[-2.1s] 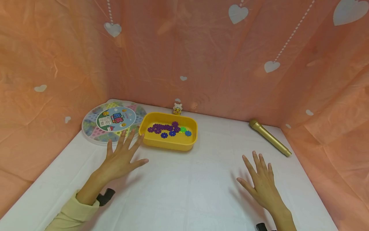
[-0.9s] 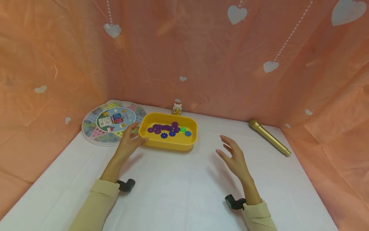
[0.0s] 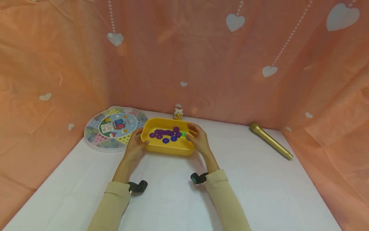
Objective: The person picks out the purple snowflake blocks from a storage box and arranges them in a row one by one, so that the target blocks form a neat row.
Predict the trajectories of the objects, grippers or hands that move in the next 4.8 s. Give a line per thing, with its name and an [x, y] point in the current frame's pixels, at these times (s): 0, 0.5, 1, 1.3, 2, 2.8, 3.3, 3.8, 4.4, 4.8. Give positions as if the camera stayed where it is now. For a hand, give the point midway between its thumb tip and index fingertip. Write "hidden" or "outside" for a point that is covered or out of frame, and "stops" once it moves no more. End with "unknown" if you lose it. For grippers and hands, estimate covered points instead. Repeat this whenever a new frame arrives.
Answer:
purple snowflake block: [178, 135] [178, 135] [178, 135] [178, 135] [178, 135] [178, 136] [178, 136] [178, 136] [185, 129] [212, 138]
right hand: [185, 129] [179, 125] [178, 126] [176, 129] [173, 135] [173, 136] [174, 137] [174, 137] [180, 127] [206, 137]

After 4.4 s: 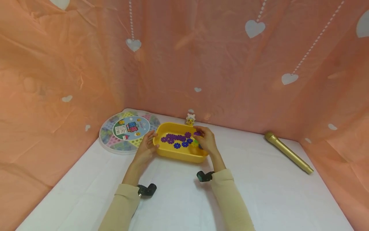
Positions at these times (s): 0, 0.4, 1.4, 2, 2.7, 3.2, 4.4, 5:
purple snowflake block: [197, 134] [226, 145] [232, 164] [221, 164] [218, 164] stops
right hand: [193, 132] [219, 143] [226, 163] [216, 162] [215, 163] [215, 160] [185, 135] [178, 135]

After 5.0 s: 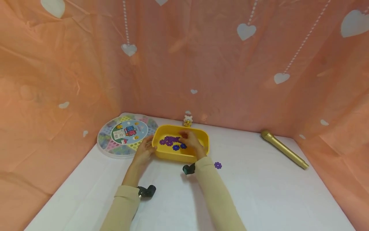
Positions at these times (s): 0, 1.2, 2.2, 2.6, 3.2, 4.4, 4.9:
purple snowflake block: [180, 139] [179, 135] [225, 145] [232, 160] [225, 165] stops
right hand: [177, 136] [175, 135] [221, 145] [228, 160] [221, 166] [203, 136] [185, 134]

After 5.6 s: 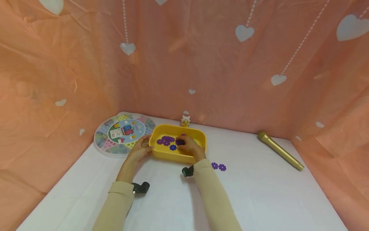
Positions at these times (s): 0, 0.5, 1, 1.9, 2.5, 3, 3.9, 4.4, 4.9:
purple snowflake block: [180, 142] [180, 143] [183, 134] [229, 151] [232, 163] [231, 167] stops
right hand: [174, 142] [174, 145] [179, 135] [225, 151] [227, 164] [226, 167] [187, 136] [180, 139] [179, 144]

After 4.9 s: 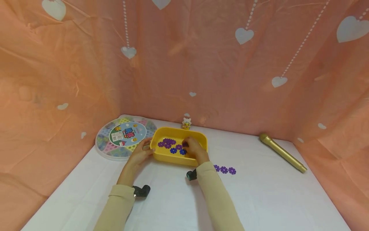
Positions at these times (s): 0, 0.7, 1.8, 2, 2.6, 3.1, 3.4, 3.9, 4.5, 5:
purple snowflake block: [185, 144] [186, 144] [233, 155] [238, 159] [241, 170] stops
right hand: [180, 146] [180, 146] [231, 151] [237, 156] [237, 170] [237, 171] [235, 163] [201, 136] [178, 139] [174, 148]

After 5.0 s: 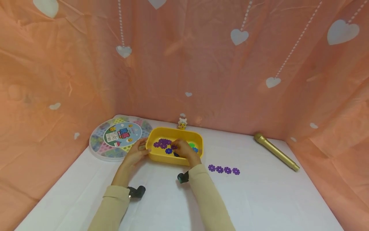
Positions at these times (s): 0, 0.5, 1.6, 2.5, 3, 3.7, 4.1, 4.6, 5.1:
purple snowflake block: [174, 147] [176, 146] [217, 140] [245, 168] [244, 170] stops
right hand: [170, 148] [170, 150] [213, 140] [241, 169] [240, 170] [215, 142] [184, 132] [167, 133] [161, 141]

